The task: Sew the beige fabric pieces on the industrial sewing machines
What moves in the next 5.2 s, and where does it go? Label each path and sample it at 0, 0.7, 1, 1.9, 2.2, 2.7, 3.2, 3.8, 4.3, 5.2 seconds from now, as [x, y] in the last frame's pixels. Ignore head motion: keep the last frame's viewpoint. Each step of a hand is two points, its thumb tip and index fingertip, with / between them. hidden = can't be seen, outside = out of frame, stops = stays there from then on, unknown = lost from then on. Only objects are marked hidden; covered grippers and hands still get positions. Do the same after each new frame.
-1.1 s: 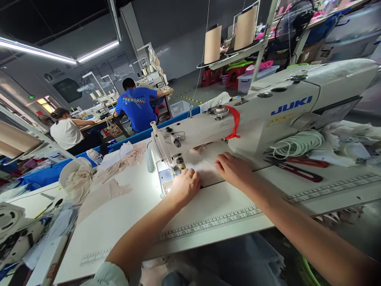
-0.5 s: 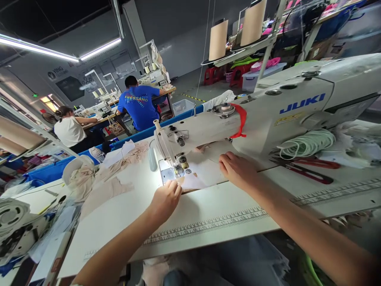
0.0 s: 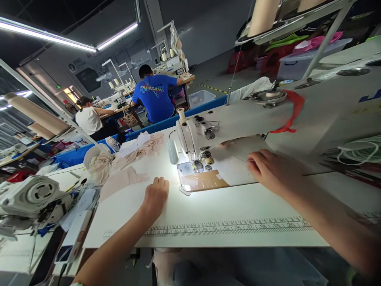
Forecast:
sheer beige fabric piece: [122, 180] [122, 180] [113, 184] [127, 180] [155, 191] [169, 186] [171, 187] [162, 184] [160, 186] [162, 182]
left hand: [155, 189]/[163, 193] [143, 181]/[146, 181] [141, 176]/[140, 178] [134, 170]/[135, 175] [172, 177]/[171, 180] [191, 177]/[190, 178] [194, 177]/[191, 178] [192, 186]/[200, 182] [192, 184]/[197, 178] [192, 183]/[197, 177]
right hand: [251, 160]/[250, 165] [201, 185]/[196, 183] [201, 185]/[196, 183] [200, 185]/[196, 183] [201, 185]/[198, 184] [202, 185]/[200, 186] [209, 183]/[203, 182] [206, 185]/[205, 187] [213, 173]/[208, 174] [211, 160]/[213, 168]

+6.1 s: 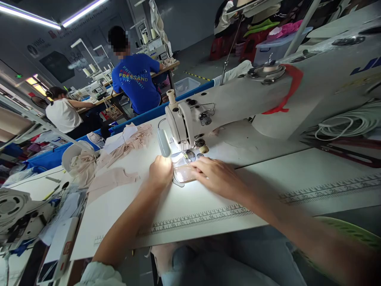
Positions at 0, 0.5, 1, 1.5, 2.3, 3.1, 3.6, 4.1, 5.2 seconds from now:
sheer beige fabric piece: [150, 184] [150, 196] [135, 191] stops
sheer beige fabric piece: [111, 181] [111, 181] [111, 181] [116, 178] [164, 187] [164, 187] [162, 183] [158, 180] [158, 176]
left hand: [169, 163]/[170, 168] [150, 174]/[150, 181] [125, 182]/[130, 177] [116, 170]/[118, 171] [175, 167]/[174, 170] [179, 166]/[179, 170] [183, 175]/[188, 174] [185, 173]/[189, 167] [184, 170]/[188, 164]
right hand: [194, 169]/[197, 173] [180, 168]/[178, 172] [191, 166]/[190, 173] [201, 170]/[197, 172] [192, 180]/[185, 177] [203, 173]/[190, 169] [202, 172]/[194, 173] [210, 161]/[199, 162] [200, 150]/[206, 160]

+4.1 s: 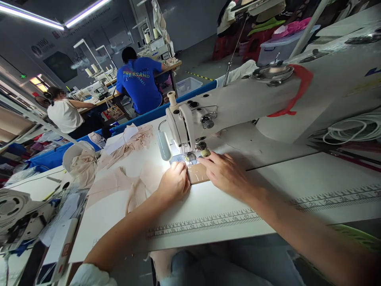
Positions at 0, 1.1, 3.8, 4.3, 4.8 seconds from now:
sheer beige fabric piece: [108, 184] [108, 184] [108, 184] [108, 184] [116, 180]
small white translucent fabric patches: hidden hidden [191, 179] [182, 177] [185, 178]
left hand: [186, 176]/[190, 169] [185, 173]/[189, 166] [196, 182]/[189, 185] [136, 175]/[137, 173] [129, 165]/[126, 167]
right hand: [212, 165]/[200, 165] [201, 153]/[208, 163] [205, 182]/[208, 185] [186, 169]/[188, 174] [199, 194]/[192, 186]

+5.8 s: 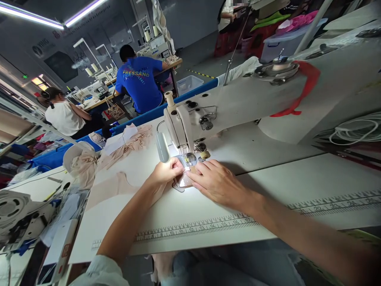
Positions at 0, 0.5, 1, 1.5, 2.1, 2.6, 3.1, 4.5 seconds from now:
sheer beige fabric piece: [160, 189] [159, 189] [161, 183] [160, 181] [158, 180] [158, 180] [155, 182] [125, 193]
left hand: [183, 170]/[180, 171] [183, 170]/[181, 171] [182, 173]/[186, 174] [185, 176]/[190, 168] [185, 174]/[190, 167] [184, 174]/[190, 166] [176, 166]/[178, 164] [130, 189]/[136, 186]
right hand: [195, 179]/[191, 176] [201, 177]/[194, 175] [196, 177]/[197, 180] [201, 168]/[198, 168] [202, 161]/[201, 167] [199, 155]/[205, 165] [202, 160]/[203, 166] [197, 170]/[199, 176]

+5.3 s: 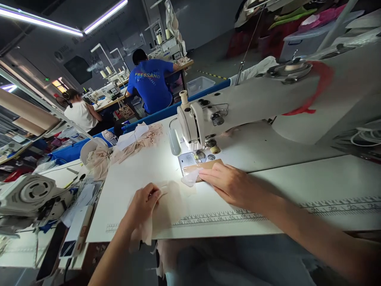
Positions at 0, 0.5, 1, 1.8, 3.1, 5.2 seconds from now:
sheer beige fabric piece: [146, 218] [174, 188] [173, 186] [172, 185] [171, 182] hidden
left hand: [154, 188]/[154, 195] [191, 169]/[190, 172] [191, 168]/[189, 171] [191, 169]/[195, 171] [196, 171]/[199, 170] [163, 249]/[161, 248]

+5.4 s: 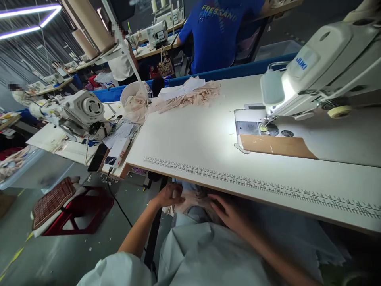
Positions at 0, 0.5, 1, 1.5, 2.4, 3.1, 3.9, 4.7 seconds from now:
bunch of beige fabric pieces: [186, 201] [184, 210] [195, 208] [196, 206] [225, 207] [233, 206] [231, 200] [237, 199]
left hand: [182, 201]/[181, 192] [180, 213]/[176, 202] [192, 207]/[193, 202] [189, 203]/[189, 204] [220, 189]/[213, 190] [243, 192]/[234, 193] [238, 191]/[236, 189] [241, 183]/[235, 188]
right hand: [213, 203]/[206, 199] [201, 207]/[196, 204] [203, 204]/[201, 206] [204, 202]/[201, 205] [235, 190]/[235, 204] [258, 191]/[262, 202] [258, 185]/[244, 189] [266, 182]/[253, 182]

